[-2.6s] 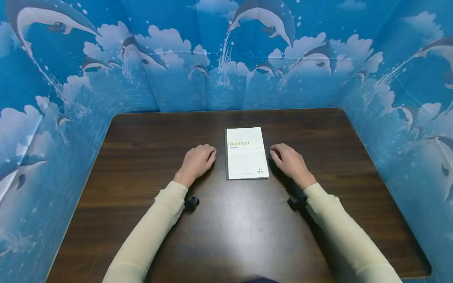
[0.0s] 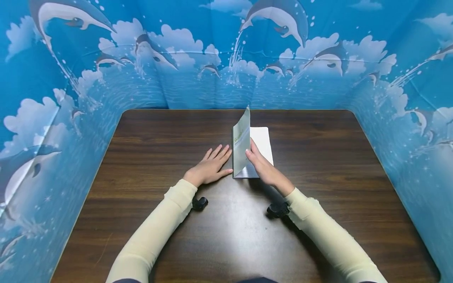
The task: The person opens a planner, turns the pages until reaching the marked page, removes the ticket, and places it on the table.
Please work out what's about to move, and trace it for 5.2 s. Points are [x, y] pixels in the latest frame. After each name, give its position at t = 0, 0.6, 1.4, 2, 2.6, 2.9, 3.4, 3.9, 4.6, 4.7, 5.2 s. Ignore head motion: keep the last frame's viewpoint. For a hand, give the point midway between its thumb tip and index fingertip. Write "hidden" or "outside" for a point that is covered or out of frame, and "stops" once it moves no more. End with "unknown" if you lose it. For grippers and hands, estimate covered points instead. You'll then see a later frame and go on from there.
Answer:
white lined planner notebook: [246, 150] [243, 148] [234, 149] [233, 150] stops
left hand: [227, 160] [207, 154] [189, 138] [190, 149] [192, 152] unknown
right hand: [241, 141] [222, 155] [216, 170] [217, 172] [255, 144] [258, 147] [254, 150] [255, 149] [253, 148] [251, 147] [245, 143]

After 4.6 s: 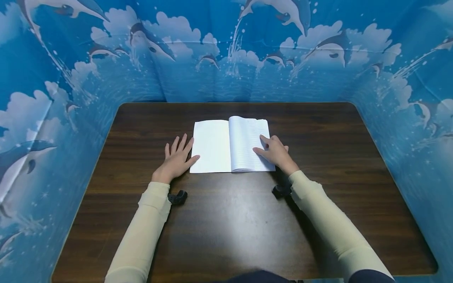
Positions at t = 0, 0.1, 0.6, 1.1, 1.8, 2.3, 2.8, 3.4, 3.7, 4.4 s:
right hand: [252, 142] [251, 141] [245, 137] [255, 141] [255, 145] [252, 136] [243, 131] [234, 130] [229, 134] [208, 167]

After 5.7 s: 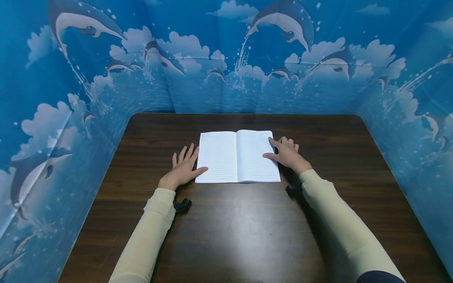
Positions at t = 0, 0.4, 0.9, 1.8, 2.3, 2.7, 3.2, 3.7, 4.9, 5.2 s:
right hand: [261, 146] [259, 148] [267, 140] [260, 144] [244, 142] [232, 143] [216, 146] [211, 147] [234, 146] [265, 137]

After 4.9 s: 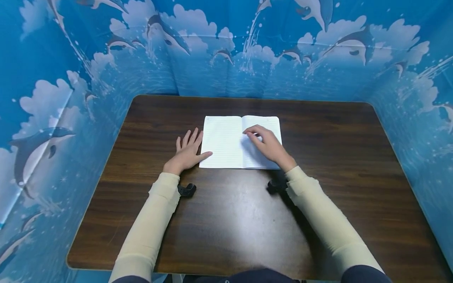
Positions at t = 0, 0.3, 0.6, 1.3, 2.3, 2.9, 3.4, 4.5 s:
right hand: [240, 133] [272, 124] [271, 122] [265, 129] [274, 128] [272, 139] [259, 129] [218, 131]

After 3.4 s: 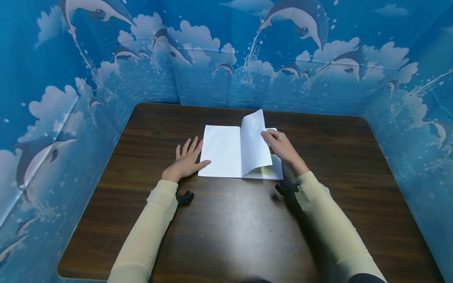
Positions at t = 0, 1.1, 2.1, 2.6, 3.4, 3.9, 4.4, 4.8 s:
pale yellow-green paper ticket: [263, 168] [263, 168] [263, 168] [263, 168] [263, 168] [263, 168] [268, 157] [268, 156]
left hand: [201, 150] [201, 149] [194, 142] [196, 142] [201, 150] [201, 152] unknown
right hand: [259, 138] [219, 139] [210, 141] [217, 151] [231, 142] [267, 147] stops

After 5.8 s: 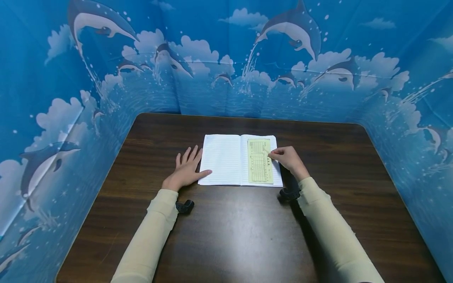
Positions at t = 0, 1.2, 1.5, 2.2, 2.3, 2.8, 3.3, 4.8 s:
pale yellow-green paper ticket: [260, 160] [278, 157] [290, 155] [305, 160] stops
right hand: [265, 156] [282, 151] [295, 151] [311, 156] [311, 156] [309, 158] [309, 158] [272, 163]

